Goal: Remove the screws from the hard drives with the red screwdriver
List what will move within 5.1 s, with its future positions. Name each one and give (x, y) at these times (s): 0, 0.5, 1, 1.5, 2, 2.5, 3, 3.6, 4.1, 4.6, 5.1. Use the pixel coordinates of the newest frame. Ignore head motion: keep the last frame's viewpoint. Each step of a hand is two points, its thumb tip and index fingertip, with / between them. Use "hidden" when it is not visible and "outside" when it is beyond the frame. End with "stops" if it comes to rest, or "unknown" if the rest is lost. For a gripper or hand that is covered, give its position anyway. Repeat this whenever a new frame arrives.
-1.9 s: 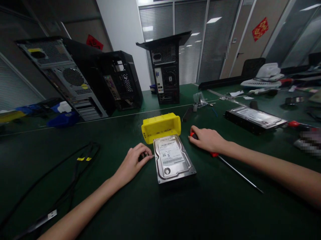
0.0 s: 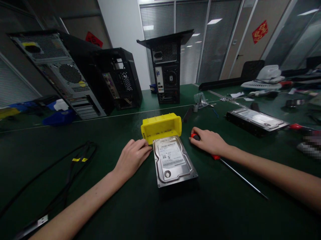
yellow plastic bin: (161, 127) (161, 127) (161, 127) (163, 121) (162, 121) (162, 121) (156, 124) (155, 125) stops
left hand: (148, 150)/(150, 149) (158, 133)/(165, 139) (168, 131)/(167, 133) (170, 129)/(171, 128) (171, 127)/(172, 128) (168, 127)/(167, 129) (160, 133)/(159, 134) (156, 136)/(155, 136) (154, 138)/(154, 136) (153, 139)/(154, 137) (152, 141)/(152, 138)

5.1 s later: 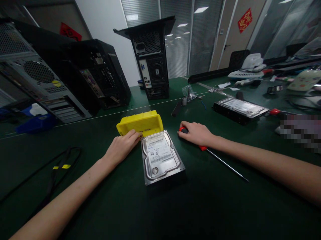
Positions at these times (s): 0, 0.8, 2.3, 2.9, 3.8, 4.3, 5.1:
left hand: (139, 139)/(140, 136) (134, 152)/(137, 151) (140, 161)/(143, 158) (139, 161)/(143, 158) (137, 161)/(143, 157) (136, 164)/(141, 157) (138, 164)/(141, 157)

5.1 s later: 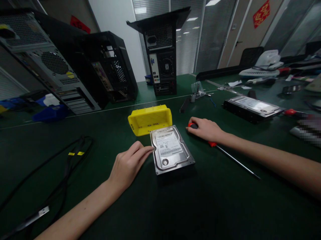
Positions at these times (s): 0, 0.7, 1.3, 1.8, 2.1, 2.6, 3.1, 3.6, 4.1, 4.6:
red and black screwdriver: (213, 144) (213, 144) (213, 143) (162, 105) (140, 111) (140, 114) (135, 118) (124, 115) (117, 113) (120, 110)
left hand: (150, 154)/(152, 148) (147, 157)/(152, 150) (146, 159)/(153, 149) (146, 153)/(150, 148) (149, 151)/(150, 157) (151, 150)/(152, 157) (151, 150)/(151, 158) (150, 149)/(151, 157) stops
right hand: (187, 128)/(191, 127) (187, 128)/(190, 127) (187, 126)/(190, 126) (155, 36)/(155, 61) (134, 64)/(137, 70) (135, 71)/(135, 74) (127, 77)/(127, 76) (117, 91)/(113, 77) (107, 87)/(103, 85) (110, 85)/(106, 82)

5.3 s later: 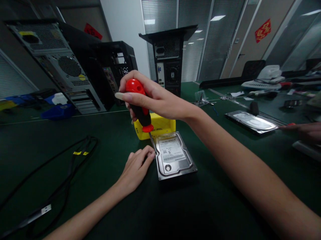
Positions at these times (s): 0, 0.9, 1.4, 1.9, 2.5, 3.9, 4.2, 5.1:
red and black screwdriver: (145, 120) (146, 121) (145, 121) (148, 121) (154, 120) (159, 119) (157, 122) (151, 121)
left hand: (155, 152)/(154, 160) (155, 153)/(154, 160) (155, 153)/(154, 160) (154, 155)/(155, 161) (150, 159)/(155, 156) (156, 158)/(154, 166) stops
right hand: (123, 98)/(122, 93) (125, 96)/(123, 92) (132, 89)/(123, 94) (121, 103)/(121, 92) (131, 96)/(123, 76) (146, 92)/(145, 92) (147, 87)/(148, 96) (140, 92)/(141, 94)

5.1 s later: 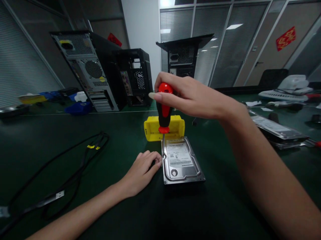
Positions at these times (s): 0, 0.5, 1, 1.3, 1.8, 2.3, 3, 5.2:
red and black screwdriver: (164, 123) (164, 123) (170, 120) (170, 121) (170, 122) stops
left hand: (163, 161)/(161, 167) (162, 172)/(160, 175) (171, 192)/(159, 180) (170, 191)/(159, 180) (170, 188)/(159, 181) (171, 191)/(163, 184) (156, 150)/(155, 152) (168, 134)/(170, 131)
right hand: (157, 95)/(156, 96) (156, 91)/(147, 96) (159, 95)/(159, 95) (160, 104)/(158, 93) (163, 92)/(162, 92) (157, 100)/(166, 97) (161, 91)/(163, 99) (160, 92)/(162, 99)

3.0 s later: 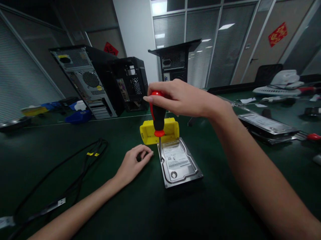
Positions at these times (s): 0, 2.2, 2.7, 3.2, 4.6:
left hand: (151, 153)/(151, 155) (163, 136)/(166, 134) unknown
right hand: (145, 100)/(151, 105) (144, 101)/(149, 106) (144, 101)/(150, 105) (144, 101)/(149, 105) (146, 108)/(141, 104)

